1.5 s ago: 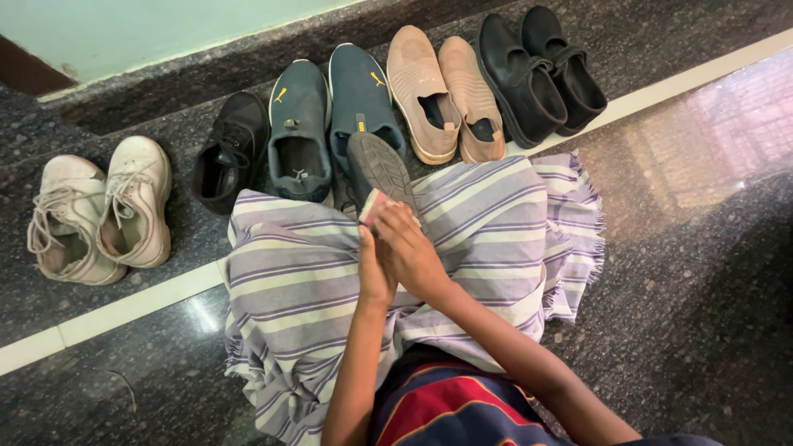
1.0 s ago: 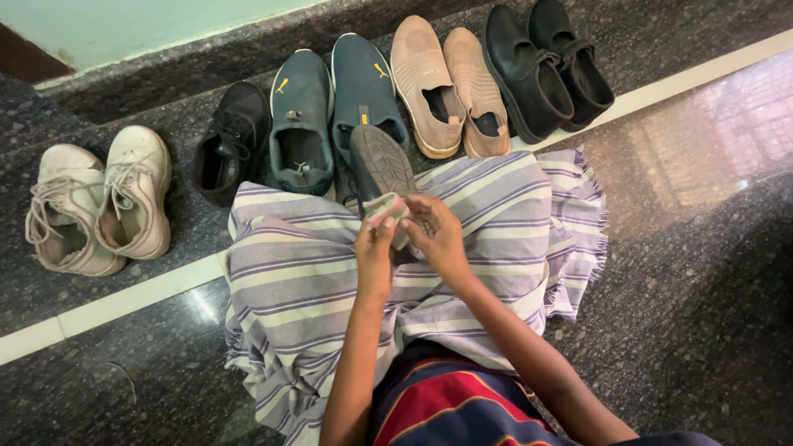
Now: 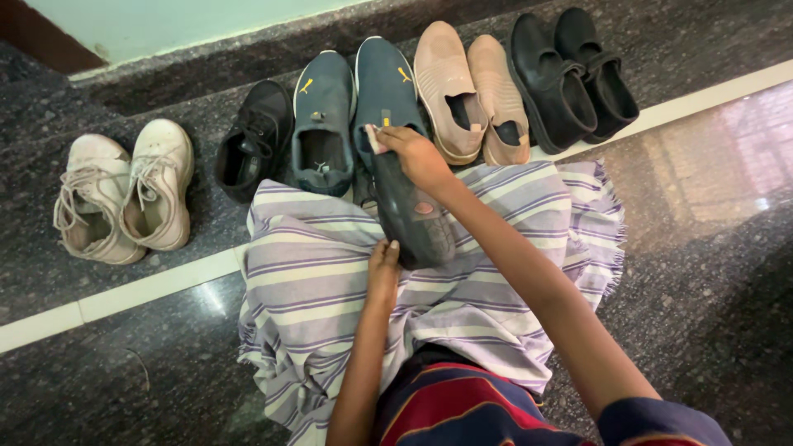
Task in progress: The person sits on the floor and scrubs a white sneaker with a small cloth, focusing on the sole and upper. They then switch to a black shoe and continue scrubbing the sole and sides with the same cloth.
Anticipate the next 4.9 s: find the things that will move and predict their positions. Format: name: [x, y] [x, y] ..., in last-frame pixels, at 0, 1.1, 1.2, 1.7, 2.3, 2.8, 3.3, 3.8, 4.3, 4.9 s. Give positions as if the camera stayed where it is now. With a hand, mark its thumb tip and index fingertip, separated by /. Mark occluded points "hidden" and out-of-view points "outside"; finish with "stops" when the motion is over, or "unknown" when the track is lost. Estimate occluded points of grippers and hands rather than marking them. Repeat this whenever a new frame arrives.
black lace-up shoe: [410, 207] [410, 202] [410, 202] [405, 199] [404, 199] [414, 205] [418, 213] [412, 204] [420, 206] [437, 205]
small pink striped cloth: [374, 139] [438, 250] [443, 238] [422, 208] [419, 210] [407, 138] [403, 161] [455, 255] [489, 239] [475, 206]
left hand: [395, 244]/[402, 238] [392, 244]/[396, 237] [391, 245]/[395, 236] [390, 244]/[393, 237] [390, 244]/[394, 236] [405, 250]/[398, 232] [423, 263]/[415, 233] [427, 265]/[425, 244] [407, 242]/[408, 209] [415, 255]/[411, 233]
right hand: [401, 152]/[380, 135] [458, 252]/[443, 237] [463, 243]/[448, 223] [444, 218]/[428, 206] [444, 219]/[425, 204] [428, 156]/[419, 138] [423, 175]/[401, 161] [463, 282]/[447, 265] [490, 251]/[489, 236] [467, 219]/[467, 203]

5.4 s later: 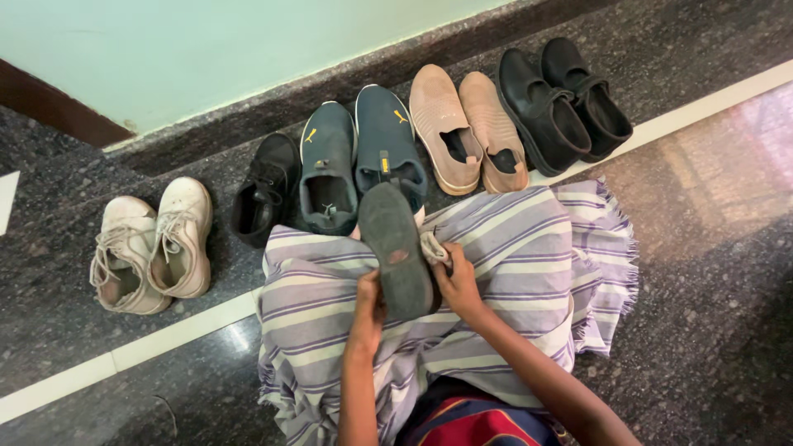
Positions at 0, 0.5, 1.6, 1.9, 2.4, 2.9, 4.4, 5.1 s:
black lace-up shoe: [396, 250] [387, 258] [395, 261] [406, 268] [406, 250] [400, 254] [401, 259] [376, 249]
small pink striped cloth: [434, 249] [363, 192] [375, 170] [363, 216] [437, 312] [478, 227] [421, 292] [435, 267]
left hand: [378, 283]/[378, 262] [384, 288]/[368, 262] [363, 275]/[397, 262] [380, 271]/[401, 258] [399, 277]/[402, 258] [380, 270]/[403, 258] [381, 275]/[396, 257] [356, 283]/[369, 259]
right hand: [435, 259]/[438, 246] [382, 194]/[366, 185] [395, 186]/[383, 164] [383, 222]/[365, 216] [453, 331]/[434, 319] [483, 245]/[475, 229] [448, 312]/[423, 290] [441, 287]/[436, 278]

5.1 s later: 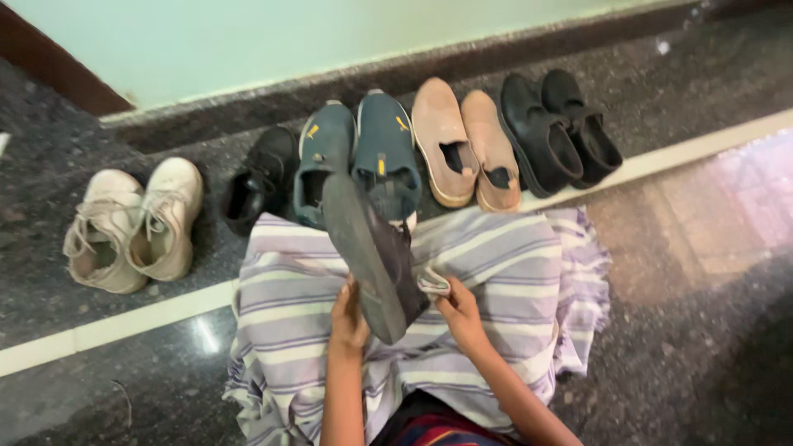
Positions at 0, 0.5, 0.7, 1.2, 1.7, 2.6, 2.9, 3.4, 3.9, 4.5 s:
black lace-up shoe: [374, 256] [373, 267] [375, 264] [422, 244] [397, 233] [403, 230] [408, 240] stops
small pink striped cloth: [431, 281] [419, 265] [428, 259] [457, 244] [433, 227] [380, 238] [373, 182] [389, 159] [401, 248] [413, 230]
left hand: [350, 288]/[365, 266] [356, 276]/[379, 262] [348, 277]/[373, 265] [387, 275]/[381, 263] [389, 278]/[389, 256] [391, 279]/[383, 251] [396, 281]/[387, 254] [393, 279]/[385, 252] [390, 281]/[382, 253] [391, 281]/[378, 252]
right hand: [434, 303]/[430, 292] [425, 273]/[425, 262] [429, 267]/[430, 254] [453, 256]/[466, 234] [434, 244]/[435, 224] [414, 239]/[386, 226] [390, 200]/[368, 180] [414, 189]/[395, 171] [430, 251]/[403, 239] [435, 235]/[416, 226]

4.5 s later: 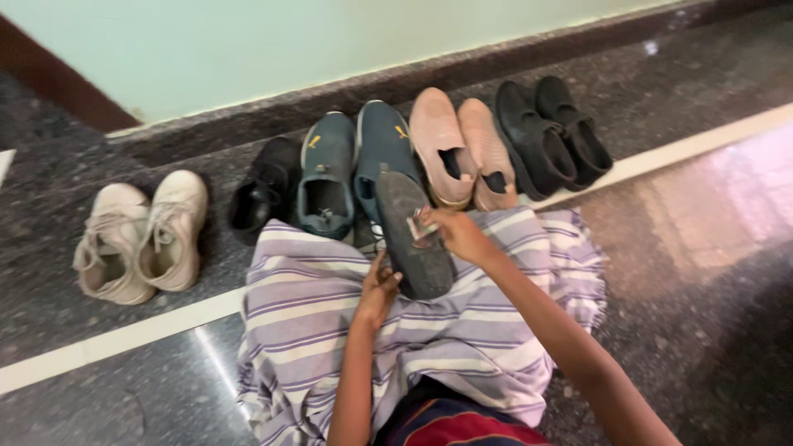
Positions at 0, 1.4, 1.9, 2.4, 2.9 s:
black lace-up shoe: [413, 235] [416, 232] [414, 235] [413, 233] [416, 219]
small pink striped cloth: [421, 225] [418, 207] [439, 233] [434, 253] [420, 268]
left hand: [400, 277]/[387, 250] [401, 274]/[390, 245] [400, 276]/[389, 249] [404, 269]/[398, 250] [399, 260]/[407, 254]
right hand: [443, 231]/[424, 222] [431, 232]/[422, 210] [447, 234]/[438, 219] [432, 242]/[430, 230] [415, 288]/[424, 234]

